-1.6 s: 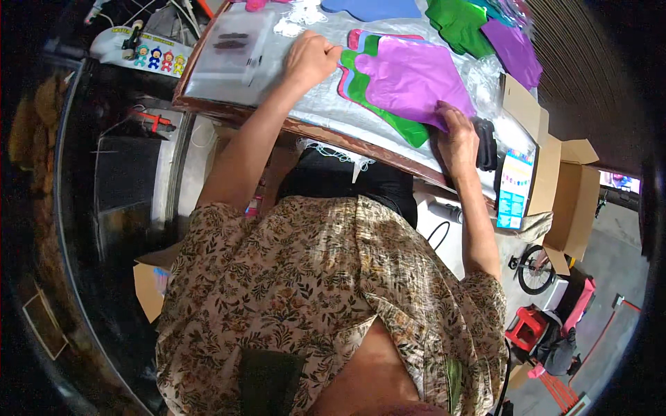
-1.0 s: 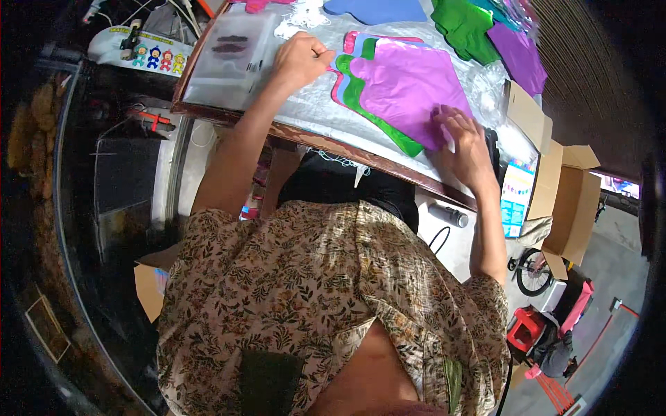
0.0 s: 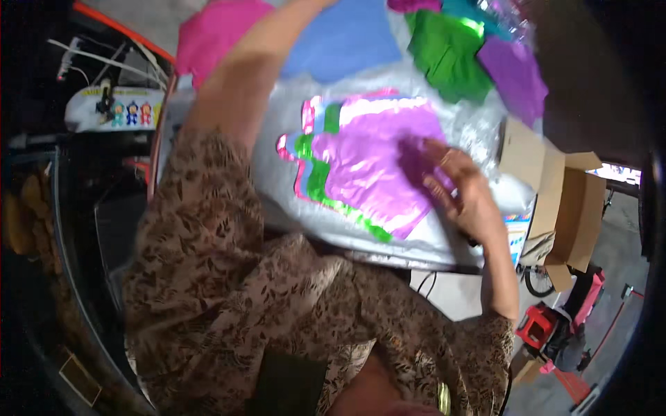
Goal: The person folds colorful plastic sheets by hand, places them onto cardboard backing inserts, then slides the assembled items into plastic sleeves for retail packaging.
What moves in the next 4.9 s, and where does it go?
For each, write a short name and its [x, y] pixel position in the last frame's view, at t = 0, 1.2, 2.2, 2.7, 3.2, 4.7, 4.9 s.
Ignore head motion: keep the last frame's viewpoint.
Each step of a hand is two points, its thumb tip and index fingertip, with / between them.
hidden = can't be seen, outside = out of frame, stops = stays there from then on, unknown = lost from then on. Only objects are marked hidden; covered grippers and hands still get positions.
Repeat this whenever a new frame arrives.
shiny dark blue foil sheet: hidden outside outside outside hidden [383, 147] [382, 149]
right hand: [427, 183]/[424, 156] [349, 5]/outside outside outside outside [427, 181]/[421, 176] [429, 202]/[435, 191]

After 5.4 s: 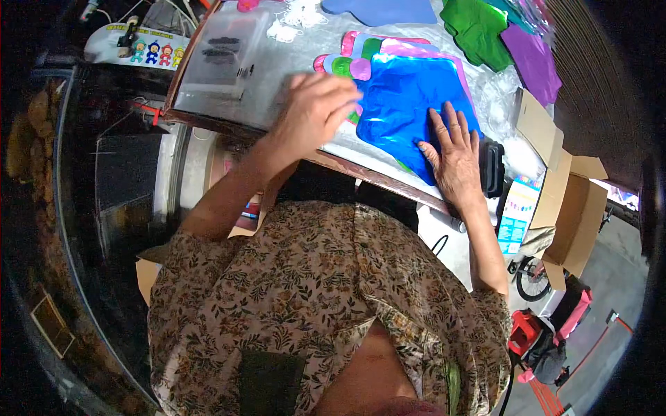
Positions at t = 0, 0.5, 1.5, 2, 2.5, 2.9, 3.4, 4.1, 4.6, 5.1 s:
shiny magenta foil sheet: outside outside outside outside outside outside [458, 73] [428, 115] [402, 105] [392, 109]
left hand: [350, 107]/[357, 97] [337, 81]/[354, 71] outside outside outside unknown
right hand: [421, 145]/[433, 109] [427, 135]/[450, 109] [483, 104]/[490, 76] [481, 69]/[479, 42] outside outside [534, 71]/[482, 79] [457, 126]/[458, 124] [413, 148]/[416, 117] [483, 97]/[484, 69]

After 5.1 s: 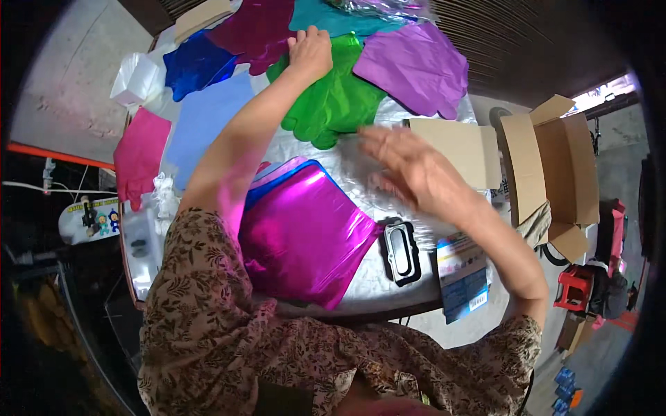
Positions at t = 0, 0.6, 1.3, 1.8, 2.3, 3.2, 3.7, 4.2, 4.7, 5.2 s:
teal foil sheet: [333, 17] [356, 25] [341, 30] [335, 33] [321, 88] [290, 261] [301, 236] [285, 259] [263, 289] [266, 303]
left hand: [323, 45]/[326, 40] [335, 33]/[334, 27] [345, 15]/[337, 13] [347, 7]/[349, 10] unknown
right hand: [378, 179]/[364, 143] [349, 119]/[347, 91] [352, 35]/[353, 31] [338, 36]/[345, 28] [341, 34]/[348, 29] [375, 212]/[375, 204] [391, 215]/[395, 217] [362, 238]/[368, 210] [350, 242]/[363, 211] [346, 242]/[360, 211]

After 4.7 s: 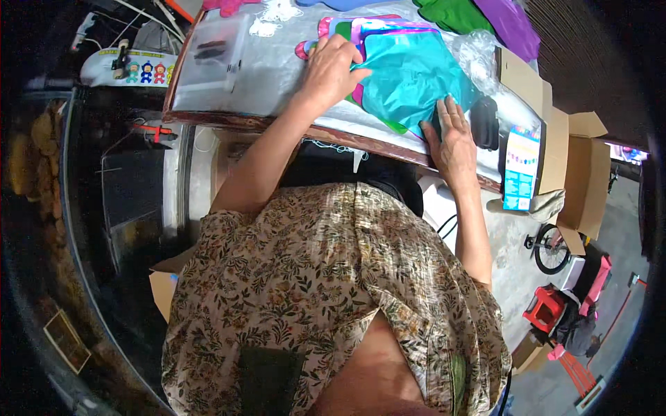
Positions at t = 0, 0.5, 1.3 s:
teal foil sheet: [412, 79] [421, 79] [433, 89]
left hand: [366, 69]/[358, 57] [376, 73]/[369, 44] [400, 82]/[401, 61]
right hand: [426, 124]/[444, 102] [422, 122]/[442, 101] [418, 69]/[423, 79]

